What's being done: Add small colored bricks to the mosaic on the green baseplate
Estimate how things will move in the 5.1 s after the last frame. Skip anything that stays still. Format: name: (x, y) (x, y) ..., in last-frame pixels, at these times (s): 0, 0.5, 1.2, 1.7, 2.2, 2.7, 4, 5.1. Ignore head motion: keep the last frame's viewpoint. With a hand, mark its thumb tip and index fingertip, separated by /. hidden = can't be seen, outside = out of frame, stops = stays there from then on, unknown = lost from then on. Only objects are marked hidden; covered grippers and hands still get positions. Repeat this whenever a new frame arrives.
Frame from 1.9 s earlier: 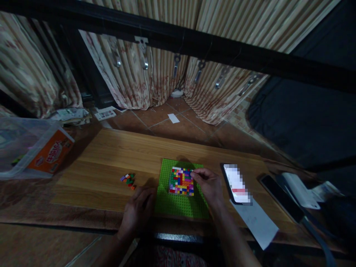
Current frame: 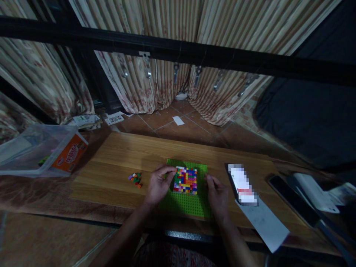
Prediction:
small orange brick: (139, 186) (139, 186) (139, 186) (139, 186) (139, 186) hidden hidden (175, 173)
left hand: (175, 173)/(178, 172) (177, 173)/(178, 171) (178, 169)/(179, 167) (179, 169)/(180, 167) (179, 170)/(179, 166) (140, 189)/(145, 185) (179, 174)/(183, 173) (175, 175)/(176, 173)

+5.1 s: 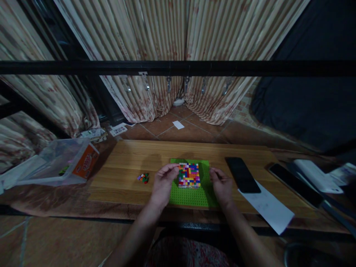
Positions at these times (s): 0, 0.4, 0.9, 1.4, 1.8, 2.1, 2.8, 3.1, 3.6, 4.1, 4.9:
small orange brick: (178, 166) (184, 177) (183, 168) (183, 170) hidden hidden hidden hidden hidden hidden hidden
left hand: (178, 168)/(179, 167) (184, 178)/(184, 179) (174, 168)/(174, 166) (182, 165)/(183, 162) (183, 166)/(185, 164) (183, 166)/(185, 164) (183, 165)/(184, 162) (179, 161)/(184, 161) (182, 163)/(186, 165) stops
right hand: (211, 170)/(209, 169) (188, 181)/(182, 177) (186, 169)/(183, 167) (184, 168)/(182, 165) (184, 168)/(183, 163) (185, 169)/(183, 164) (198, 166)/(197, 160) (198, 161)/(194, 159) (196, 162)/(191, 163) (196, 162)/(191, 165) (194, 159)/(189, 163)

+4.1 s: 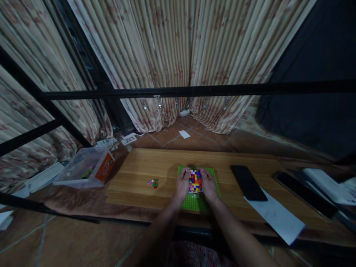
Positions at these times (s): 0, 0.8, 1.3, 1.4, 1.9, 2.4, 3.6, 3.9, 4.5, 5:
left hand: (189, 170)/(192, 172) (190, 169)/(192, 171) (178, 175)/(179, 172) (162, 181)/(162, 175) (154, 191)/(153, 175) (154, 187)/(154, 175) (159, 185)/(163, 181) stops
right hand: (202, 169)/(197, 171) (200, 166)/(195, 170) (204, 167)/(201, 167) (193, 173)/(189, 170) (160, 184)/(154, 181) (158, 181)/(153, 182) (192, 175)/(189, 176) (191, 174)/(188, 173) (193, 169)/(193, 167) (190, 171)/(190, 171)

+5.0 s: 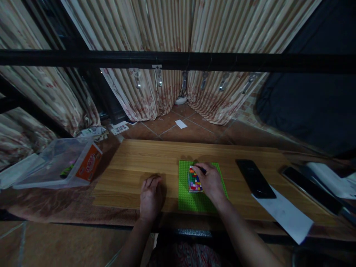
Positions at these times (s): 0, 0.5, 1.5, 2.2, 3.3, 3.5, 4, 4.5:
small orange brick: hidden (157, 184) (198, 188) (198, 173) hidden hidden hidden hidden
small pale pink brick: hidden hidden hidden hidden (163, 181) (169, 184) (183, 201) (209, 186)
left hand: (159, 184)/(162, 180) (161, 186)/(161, 182) (177, 196)/(177, 193) (156, 188)/(156, 179) (164, 183)/(165, 178) (168, 183)/(169, 178) (181, 201)/(180, 197) (163, 194)/(161, 187)
right hand: (194, 167)/(194, 167) (203, 171)/(197, 166) (201, 191)/(196, 189) (198, 171)/(198, 170) (197, 173)/(197, 165) (198, 172)/(198, 164) (186, 203)/(181, 198) (210, 187)/(207, 184)

